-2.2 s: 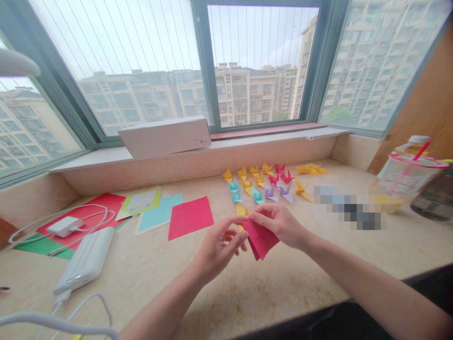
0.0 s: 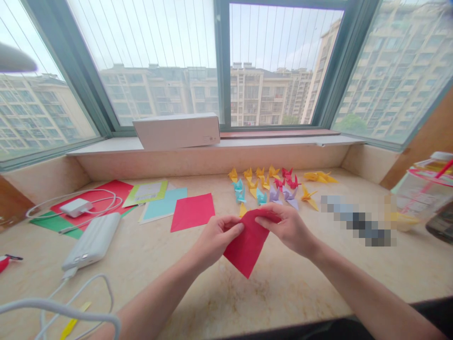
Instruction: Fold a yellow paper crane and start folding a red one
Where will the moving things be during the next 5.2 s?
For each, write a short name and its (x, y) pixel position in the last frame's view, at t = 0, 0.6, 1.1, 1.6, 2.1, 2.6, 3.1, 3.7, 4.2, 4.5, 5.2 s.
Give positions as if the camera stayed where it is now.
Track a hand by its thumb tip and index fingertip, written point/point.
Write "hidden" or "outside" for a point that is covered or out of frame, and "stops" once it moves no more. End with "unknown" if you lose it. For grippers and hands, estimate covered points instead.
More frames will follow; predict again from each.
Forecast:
partly folded red origami paper: (248, 243) (268, 255) (245, 215) (240, 206) (240, 210) (238, 211) (230, 203) (230, 206) (238, 218) (240, 222) (246, 213)
left hand: (248, 225)/(252, 227) (254, 232)/(260, 241) (245, 219)/(245, 220) (243, 219)/(243, 222) (252, 227)/(254, 222) (251, 227)/(254, 224) (239, 211)/(244, 222) (242, 216)/(245, 221) (233, 220)/(238, 211) (231, 224)/(234, 201) (251, 227)/(249, 217)
right hand: (257, 220)/(253, 214) (260, 227)/(253, 226) (270, 216)/(255, 203) (259, 225)/(252, 223) (257, 218)/(256, 213) (256, 217)/(261, 223) (265, 209)/(249, 208) (267, 204)/(261, 223) (257, 217)/(265, 188) (249, 243)/(239, 230) (266, 205)/(261, 207)

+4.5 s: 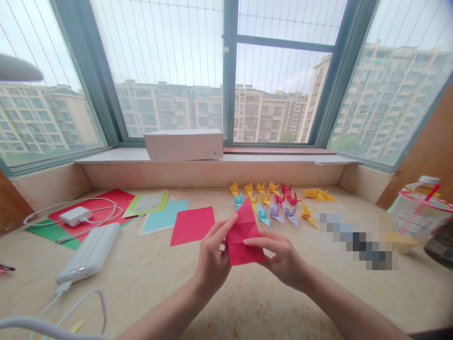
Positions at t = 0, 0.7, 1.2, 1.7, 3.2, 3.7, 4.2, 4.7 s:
partly folded red origami paper: (244, 237) (250, 227) (249, 231) (253, 235) (248, 222) (249, 222) (251, 231) (244, 243)
left hand: (235, 238)/(238, 215) (255, 242)/(253, 233) (259, 243)/(259, 239) (271, 257)/(264, 242) (250, 234)/(250, 237) (248, 231)/(247, 234) (245, 229)/(240, 227) (253, 241)/(252, 238)
right hand: (253, 259)/(243, 245) (269, 221)/(265, 222) (259, 233)/(254, 230) (269, 222)/(267, 222) (270, 222)/(261, 214) (267, 225)/(261, 227) (261, 236)/(248, 227) (254, 244)/(248, 234)

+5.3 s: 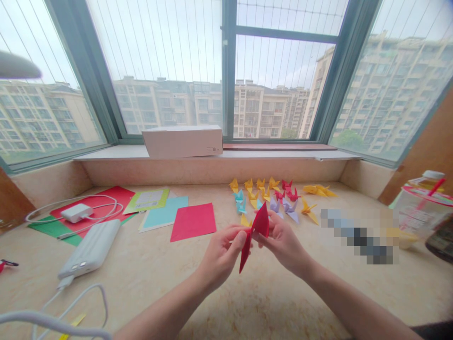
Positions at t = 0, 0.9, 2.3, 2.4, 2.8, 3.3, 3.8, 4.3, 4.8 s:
partly folded red origami paper: (253, 233) (251, 227) (252, 242) (254, 243) (254, 237) (246, 232) (250, 239) (257, 244) (252, 235)
left hand: (249, 234)/(259, 237) (247, 238)/(250, 224) (238, 243)/(249, 218) (243, 246)/(252, 220) (246, 233)/(248, 217) (242, 227)/(233, 210) (250, 233)/(249, 231) (256, 245)/(257, 257) (248, 238)/(252, 235)
right hand: (253, 233)/(253, 218) (255, 233)/(246, 224) (261, 238)/(254, 229) (261, 236)/(256, 230) (264, 232)/(254, 221) (257, 235)/(256, 210) (257, 228)/(253, 219) (254, 233)/(254, 227) (257, 232)/(257, 230)

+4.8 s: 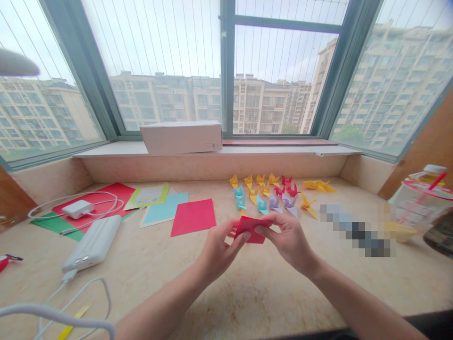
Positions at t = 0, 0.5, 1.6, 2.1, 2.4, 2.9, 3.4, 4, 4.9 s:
partly folded red origami paper: (251, 230) (246, 242) (235, 216) (231, 204) (233, 208) (234, 213) (239, 218) (238, 216) (238, 223)
left hand: (247, 233)/(251, 230) (240, 226)/(239, 239) (233, 214)/(231, 212) (225, 207)/(227, 210) (227, 207)/(226, 204) (226, 209)/(222, 209) (250, 234)/(237, 217) (246, 228)/(239, 216) (246, 242)/(253, 218)
right hand: (256, 227)/(256, 224) (253, 229)/(249, 240) unknown

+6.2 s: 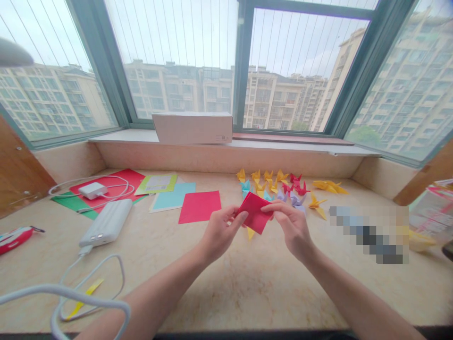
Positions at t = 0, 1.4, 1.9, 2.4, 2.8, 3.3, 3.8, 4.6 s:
partly folded red origami paper: (255, 212) (252, 207) (238, 210) (246, 214) (254, 216) (260, 208) (264, 209) (256, 213)
left hand: (250, 213)/(251, 216) (237, 201)/(239, 190) (244, 206)/(245, 211) (250, 214)/(252, 220) (259, 222)/(263, 218) (255, 217)/(259, 218) (260, 224)/(264, 220) (261, 221)/(261, 227)
right hand: (274, 211)/(262, 212) (263, 220)/(254, 210) (255, 230)/(246, 219) (260, 221)/(257, 224) (265, 212)/(264, 215) (270, 209)/(268, 213) (273, 207)/(272, 213) (269, 209)/(272, 196)

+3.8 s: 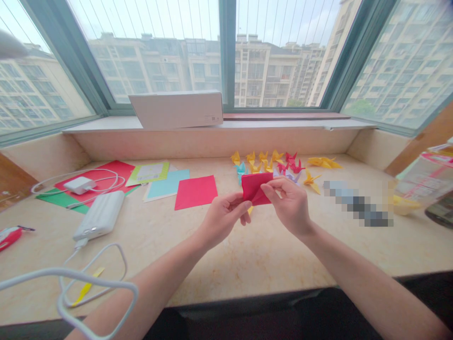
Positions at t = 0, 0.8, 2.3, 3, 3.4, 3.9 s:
partly folded red origami paper: (257, 189) (249, 194) (247, 202) (252, 201) (250, 198) (252, 191)
left hand: (253, 203)/(257, 199) (254, 200)/(255, 207) (241, 195)/(242, 199) (247, 195)/(248, 201) (243, 192)/(244, 198) (244, 194)/(244, 198)
right hand: (265, 186)/(265, 192) (261, 188)/(265, 175) (252, 199)/(247, 191) (257, 201)/(245, 200) (257, 201)/(245, 200) (258, 189)/(260, 180)

